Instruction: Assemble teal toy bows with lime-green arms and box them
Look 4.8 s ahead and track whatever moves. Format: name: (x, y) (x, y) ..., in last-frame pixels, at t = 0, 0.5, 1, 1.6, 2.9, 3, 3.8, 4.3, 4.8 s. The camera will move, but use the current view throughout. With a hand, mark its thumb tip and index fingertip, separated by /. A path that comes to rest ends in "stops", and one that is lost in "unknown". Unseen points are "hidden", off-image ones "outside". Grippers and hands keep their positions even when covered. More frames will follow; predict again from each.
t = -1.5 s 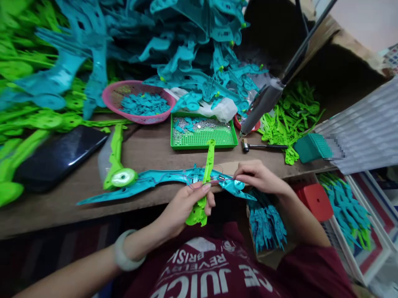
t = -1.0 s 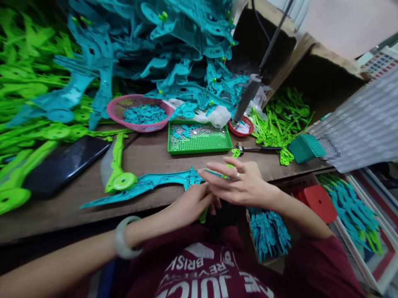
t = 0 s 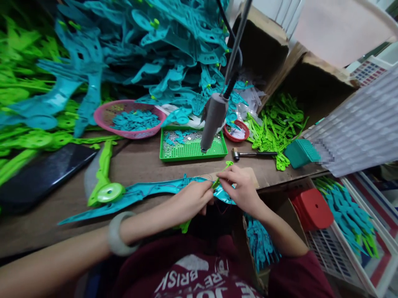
lime-green arm inner half: (215, 185) (218, 183) (221, 186) (222, 189) (288, 170) (301, 159) (242, 181) (239, 183) (241, 180)
left hand: (215, 191)/(212, 202) (215, 190)/(212, 200) (221, 192)/(216, 206) (220, 195)/(217, 205) (244, 188)/(236, 152) (255, 191)/(252, 176) (221, 192)/(216, 200) (229, 199)/(230, 206) (228, 191)/(226, 200)
right hand: (221, 179)/(214, 180) (225, 182)/(222, 183) (228, 184)/(224, 186) (227, 186)/(225, 186) (316, 187)/(311, 170) (329, 164)/(318, 153) (247, 177)/(249, 173) (237, 185)/(239, 187) (239, 185)/(240, 188)

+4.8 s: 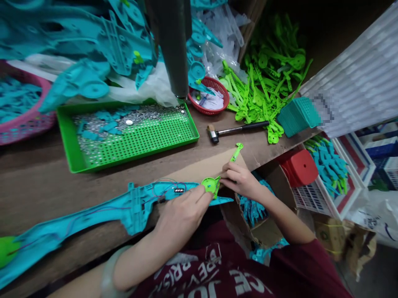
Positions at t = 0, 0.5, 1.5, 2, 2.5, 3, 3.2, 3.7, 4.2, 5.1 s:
teal toy bow body: (134, 208) (133, 206) (133, 207) (131, 201) (129, 201) (123, 204) (122, 201) (132, 215) (134, 222) (133, 221)
lime-green arm inner half: (223, 174) (221, 174) (227, 167) (227, 167) (227, 168) stops
left hand: (205, 197)/(205, 204) (201, 193)/(198, 200) (198, 189)/(196, 195) (198, 186)/(196, 196) (193, 185)/(194, 190) (189, 189)/(186, 194) (188, 190)/(184, 195) (187, 188)/(179, 193) (182, 191)/(176, 194) (181, 191)/(180, 198)
right hand: (220, 180)/(223, 182) (218, 179)/(224, 183) (217, 178)/(217, 183) (212, 187)/(215, 188) (206, 191)/(200, 190) (200, 196)/(204, 194) stops

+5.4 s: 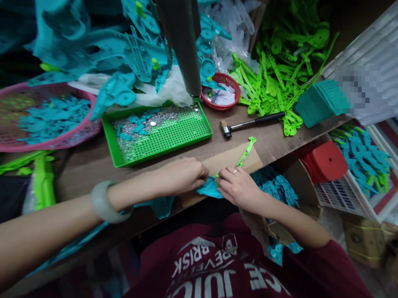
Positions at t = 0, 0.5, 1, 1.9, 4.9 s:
teal toy bow body: (160, 205) (160, 205) (158, 199) (160, 193) hidden
clear plastic blade insert: hidden hidden hidden (245, 29) (244, 162)
left hand: (201, 180)/(202, 187) (202, 178)/(199, 183) (210, 202)/(217, 194) (209, 194)/(216, 185) unknown
right hand: (216, 188)/(218, 185) (217, 187)/(212, 182) (214, 191)/(211, 187) (258, 36)/(262, 28) (274, 92)/(266, 90)

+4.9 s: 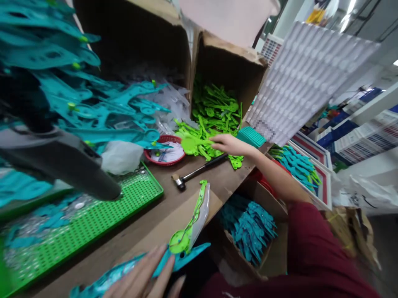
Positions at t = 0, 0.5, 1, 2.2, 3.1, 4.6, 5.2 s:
teal toy bow body: hidden (133, 276) hidden outside outside outside outside
lime-green arm inner half: (195, 215) (195, 215) (195, 215) (200, 211) (199, 208) (197, 212) (193, 215)
lime-green arm cover with disc: hidden hidden (203, 150) (158, 177) (165, 170) hidden (195, 159)
right hand: (211, 146)/(206, 145) (227, 109)/(225, 107) (212, 157)/(215, 157) (204, 193)/(209, 181) (187, 182)/(178, 173) (205, 196)/(199, 191) (207, 166)/(204, 157)

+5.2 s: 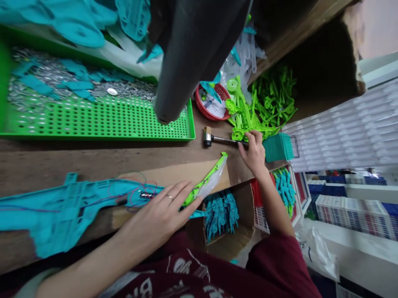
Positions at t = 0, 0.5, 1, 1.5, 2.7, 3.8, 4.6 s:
teal toy bow body: (63, 214) (66, 212) (65, 215) (65, 215) (64, 211) (22, 208) (22, 208)
lime-green arm inner half: (206, 179) (207, 179) (213, 177) (206, 189) (204, 185) (213, 184) (189, 179)
clear plastic blade insert: (212, 182) (212, 182) (219, 178) (204, 199) (210, 187) (216, 189) (193, 185)
lime-green arm cover with disc: (252, 132) (247, 132) (213, 199) (236, 194) (203, 184) (215, 181) (187, 179)
gray electric screwdriver: (196, 51) (196, 51) (196, 51) (196, 51) (196, 51) (196, 51) (224, 43)
left hand: (181, 208)/(202, 196) (186, 209)/(202, 195) (197, 214)/(203, 213) (208, 213)/(213, 191) (179, 214)/(184, 203) (212, 192)/(206, 194) (164, 126)/(171, 129)
right hand: (238, 144)/(240, 135) (245, 137)/(242, 126) (206, 212)/(195, 199) (208, 210)/(217, 179) (212, 178)/(217, 165) (222, 167)/(216, 170) (176, 40)/(180, 28)

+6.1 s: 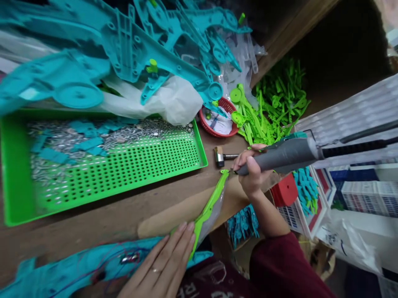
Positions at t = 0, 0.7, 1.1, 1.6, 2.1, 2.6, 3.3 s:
teal toy bow body: (28, 281) (52, 284) (59, 288) (45, 278) (44, 285) (66, 277) (70, 283)
lime-green arm inner half: (208, 209) (210, 205) (209, 206) (210, 201) (210, 202) (212, 197) (209, 201)
clear plastic blade insert: (214, 215) (215, 209) (215, 209) (215, 205) (213, 211) (217, 203) (214, 206)
lime-green arm cover with disc: (208, 207) (210, 203) (209, 204) (209, 200) (209, 202) (212, 196) (208, 201)
gray electric screwdriver: (283, 155) (254, 104) (238, 102) (318, 131) (282, 199) (282, 103) (233, 88)
left hand: (173, 275)/(199, 242) (182, 260)/(200, 232) (183, 257)/(200, 231) (180, 253)/(200, 226) (185, 252)/(202, 226) (186, 246)/(200, 221) (182, 249)/(196, 223)
right hand: (248, 157)/(252, 150) (206, 117)/(212, 102) (189, 109)/(199, 101) (252, 128)/(254, 114) (228, 209)/(234, 188) (212, 129)/(217, 105) (182, 97)/(188, 79)

